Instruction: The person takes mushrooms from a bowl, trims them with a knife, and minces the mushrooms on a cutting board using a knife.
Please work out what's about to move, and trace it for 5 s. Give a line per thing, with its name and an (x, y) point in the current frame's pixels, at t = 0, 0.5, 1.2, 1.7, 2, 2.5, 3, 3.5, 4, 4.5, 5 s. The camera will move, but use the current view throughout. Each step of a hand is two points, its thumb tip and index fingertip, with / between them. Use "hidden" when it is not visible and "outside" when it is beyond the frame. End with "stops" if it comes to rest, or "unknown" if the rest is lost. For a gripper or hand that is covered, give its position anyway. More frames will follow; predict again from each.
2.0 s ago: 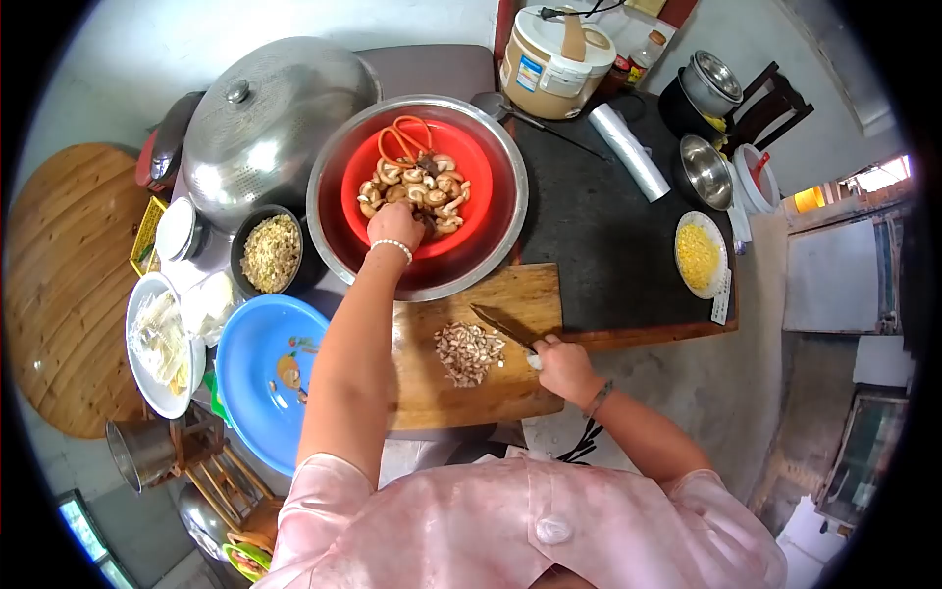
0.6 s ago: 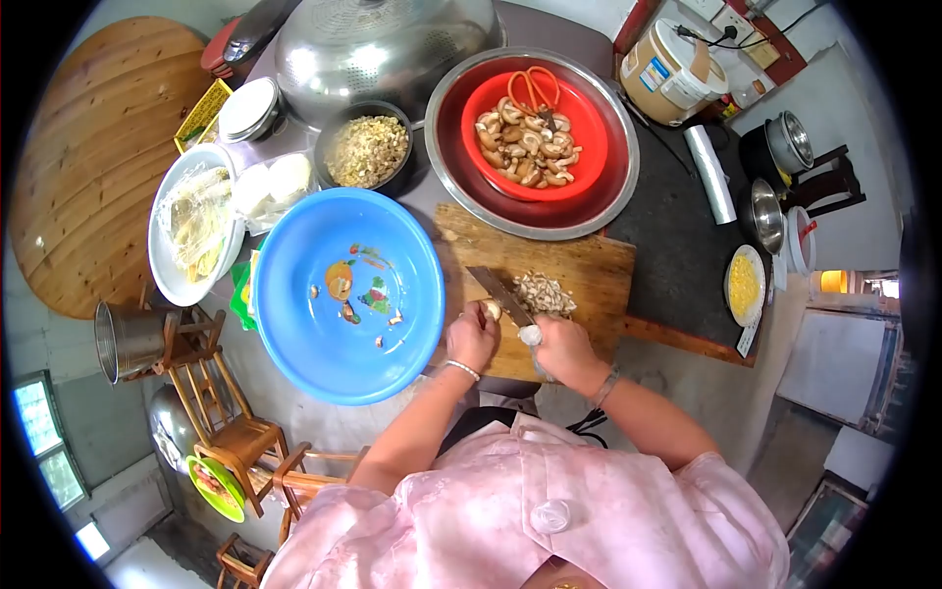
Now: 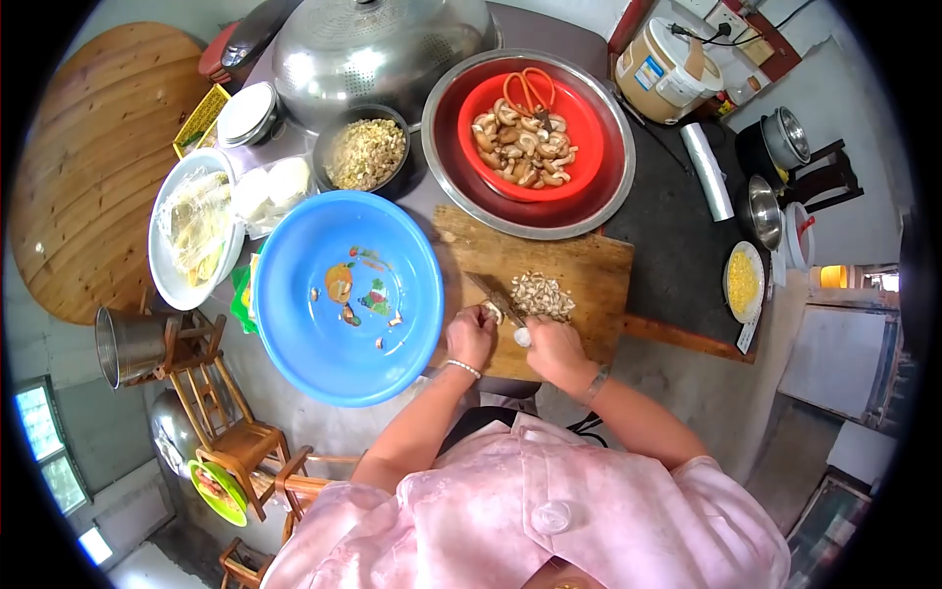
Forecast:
cleaver knife: (502, 303) (495, 312) (494, 316) (527, 310) (526, 308) (521, 309) (519, 311) (512, 310) stops
left hand: (490, 317)/(484, 317) (490, 321)/(484, 320) (491, 323)/(484, 324) (491, 325)/(504, 306) (494, 322)/(491, 312) (499, 331)/(499, 307) (504, 332)/(500, 316) (504, 326)/(503, 317) (503, 324)/(499, 320) stops
right hand: (535, 342)/(532, 335) (526, 351)/(524, 343) (524, 354)/(522, 348) (564, 353)/(558, 342) (560, 351)/(557, 343) (552, 354)/(550, 344) (551, 351)/(549, 342) (547, 351)/(545, 343) (542, 354)/(539, 346) stops

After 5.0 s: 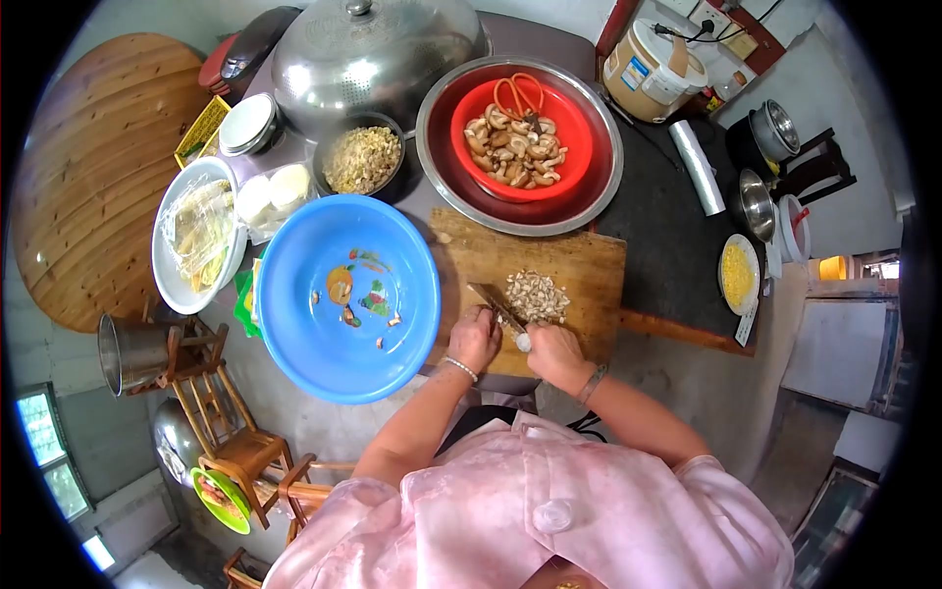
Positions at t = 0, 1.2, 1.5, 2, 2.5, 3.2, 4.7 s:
cleaver knife: (503, 311) (496, 305) (492, 311) (485, 311) (483, 315) (489, 309) (535, 295)
shiitake mushroom: (499, 317) (491, 319) (490, 319) (485, 319) (481, 321) (477, 325) hidden
left hand: (496, 321)/(492, 318) (488, 328)/(487, 326) (490, 327)/(487, 326) (484, 327)/(479, 326) (483, 329)/(474, 329) (474, 333)/(475, 330) (506, 324)/(503, 320)
right hand: (536, 347)/(532, 341) (528, 346)/(526, 338) (528, 348)/(525, 339) (519, 347)/(516, 340) (519, 352)/(516, 346) (521, 347)/(519, 340) (578, 319)/(572, 309)

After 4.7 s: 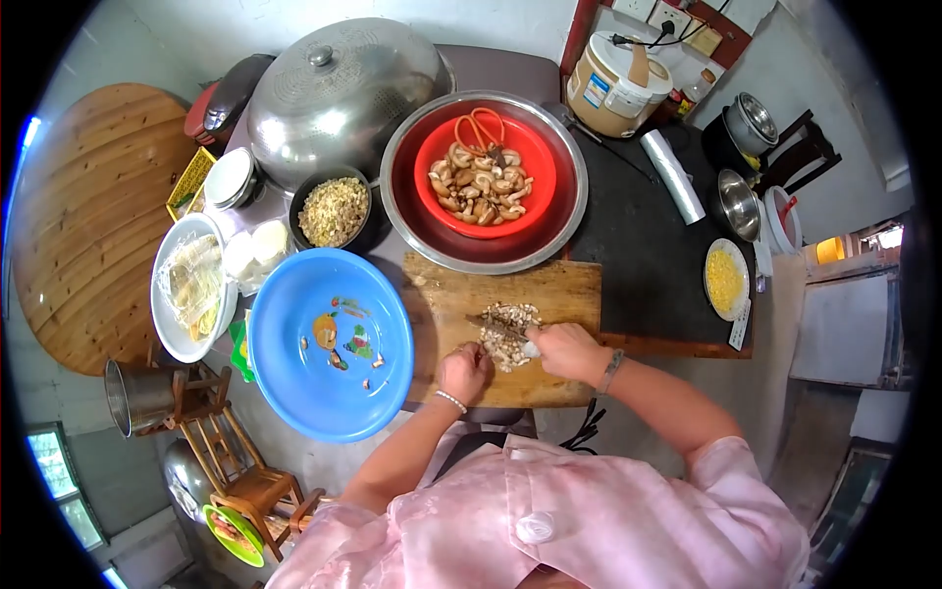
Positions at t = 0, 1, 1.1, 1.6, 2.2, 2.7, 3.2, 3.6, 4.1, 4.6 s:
cleaver knife: (505, 331) (514, 313) (512, 319) (511, 330) (500, 330) (469, 343) (466, 343) (505, 333) (478, 346) (490, 344)
shiitake mushroom: hidden hidden hidden (454, 295) (459, 360) (454, 349) (454, 353) (450, 361) (445, 375) (454, 365)
left hand: (483, 359)/(479, 356) (503, 199)/(506, 183) (504, 198)/(505, 185) (452, 307)/(453, 285) (465, 367)/(455, 354) (466, 354)/(451, 347) (459, 359)/(448, 350) (465, 353)/(468, 345) (391, 342)/(386, 341) (458, 374)/(457, 363)
right hand: (549, 351)/(543, 341) (554, 339)/(550, 331) (551, 347)/(549, 340) (550, 348)/(543, 341) (539, 358)/(534, 350) (508, 377)/(504, 366) (499, 379)/(497, 368) (529, 372)/(532, 360) (512, 380)/(510, 370) (520, 381)/(521, 367)

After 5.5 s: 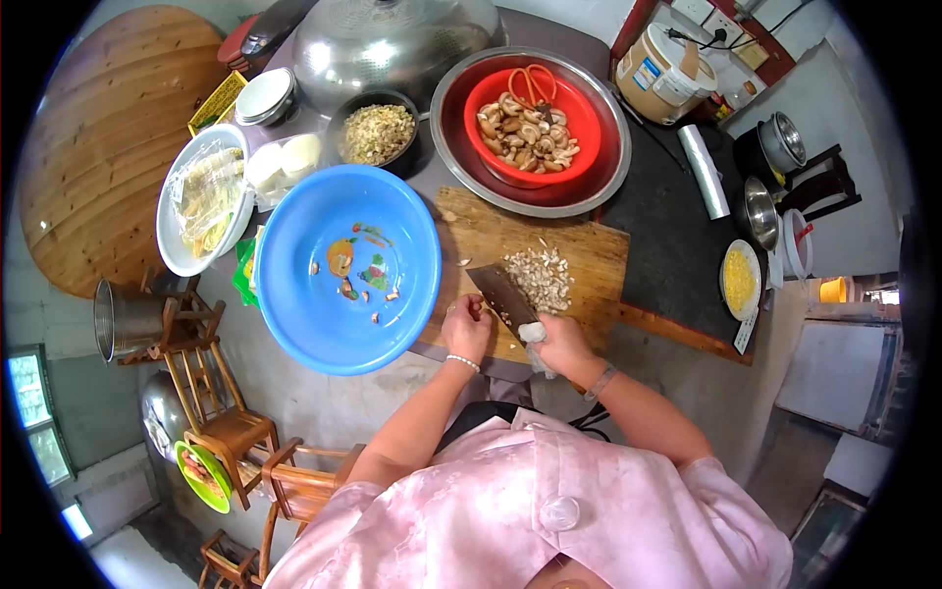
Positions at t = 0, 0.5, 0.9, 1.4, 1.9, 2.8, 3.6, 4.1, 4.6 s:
cleaver knife: (505, 297) (528, 292) (518, 295) (519, 285) (507, 288) (500, 298) (491, 307) (528, 282) (511, 292)
shiitake mushroom: (481, 306) (491, 293) (487, 293) (491, 290) (495, 295) (491, 305) (490, 302) (499, 286) (499, 297)
left hand: (480, 309)/(477, 301) (501, 308)/(498, 292) (486, 294)/(483, 297) (486, 294)/(483, 284) (493, 301)/(489, 296) (488, 308)/(484, 305) (487, 311)/(483, 310) (485, 311)/(501, 285) (498, 307)/(497, 299)
right hand: (531, 341)/(535, 328) (547, 336)/(551, 324) (545, 338)/(547, 327) (545, 328)/(547, 315) (543, 326)/(541, 317) (536, 337)/(534, 327) (529, 339)/(524, 329) (560, 327)/(558, 317) (540, 332)/(538, 323)

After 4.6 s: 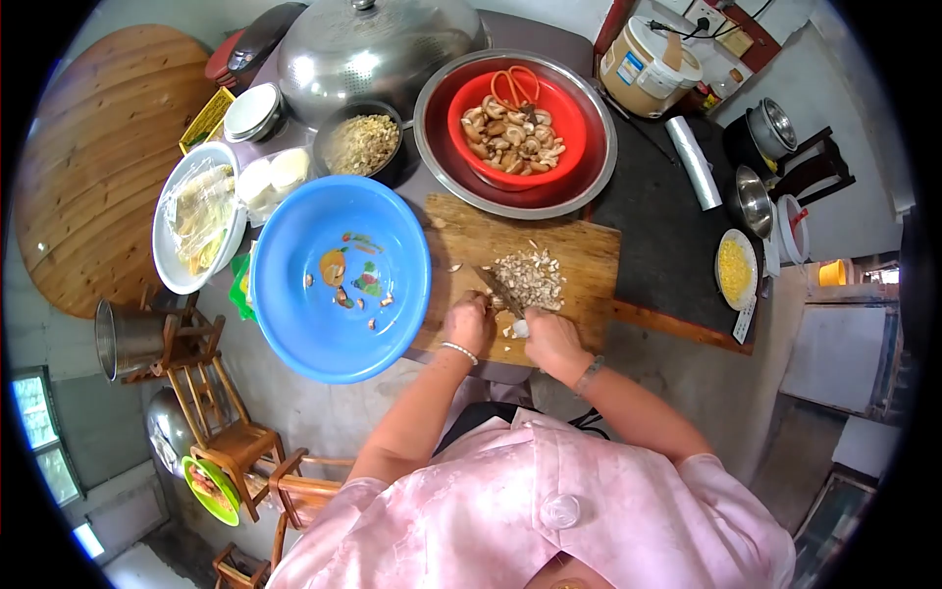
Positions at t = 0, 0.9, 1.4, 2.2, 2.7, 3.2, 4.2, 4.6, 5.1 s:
cleaver knife: (502, 294) (501, 290) (500, 294) (494, 295) (494, 297) (489, 302) (526, 282) (520, 290) (526, 290)
left hand: (490, 311)/(489, 302) (496, 307)/(490, 303) (495, 308)/(488, 302) (491, 309)/(486, 304) (486, 309)/(483, 302) (485, 307)/(481, 305) (484, 300)/(475, 267) (482, 311)/(482, 299) (495, 228)/(491, 216)
right hand: (532, 333)/(531, 325) (536, 332)/(531, 322) (534, 335)/(531, 327) (528, 339)/(525, 331) (530, 337)/(527, 329) (521, 338)/(518, 331) (558, 311)/(557, 301) (560, 319)/(554, 310) (565, 308)/(560, 300)

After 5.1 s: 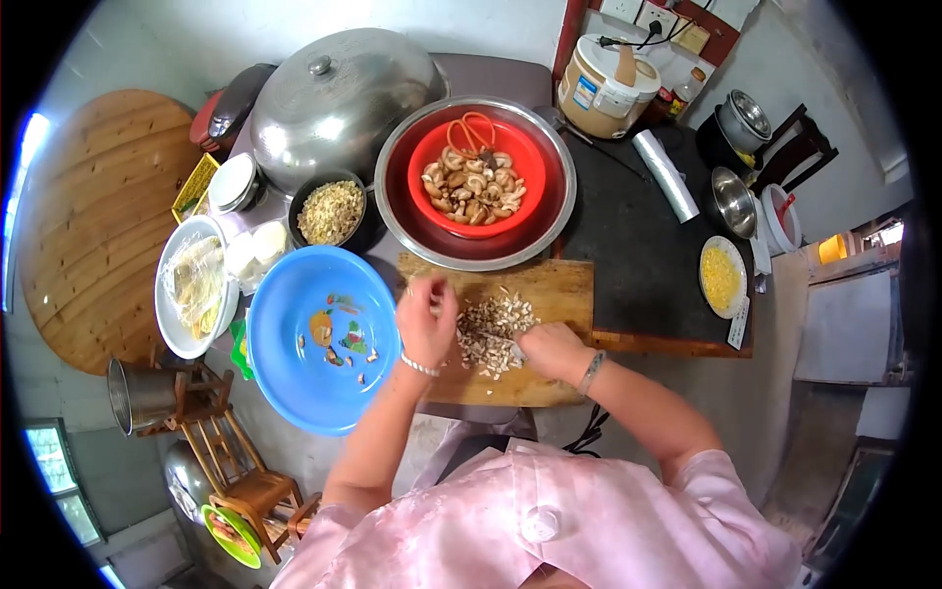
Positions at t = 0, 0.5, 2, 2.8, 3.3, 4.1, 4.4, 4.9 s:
cleaver knife: (493, 339) (496, 333) (475, 341) (467, 361) (494, 335) (482, 354) (492, 347) (485, 386)
left hand: (449, 290)/(443, 279) (434, 196)/(437, 178) (448, 382)/(442, 361) (449, 371)/(447, 365) (471, 357)/(461, 349) (363, 326)/(366, 317) (446, 377)/(456, 361) (430, 383)/(426, 371)
right hand: (533, 352)/(528, 345) (540, 353)/(536, 348) (513, 372)/(509, 361) (510, 382)/(507, 377) (531, 372)/(531, 362) (518, 380)/(516, 369) (524, 381)/(525, 369) (530, 401)/(527, 395)

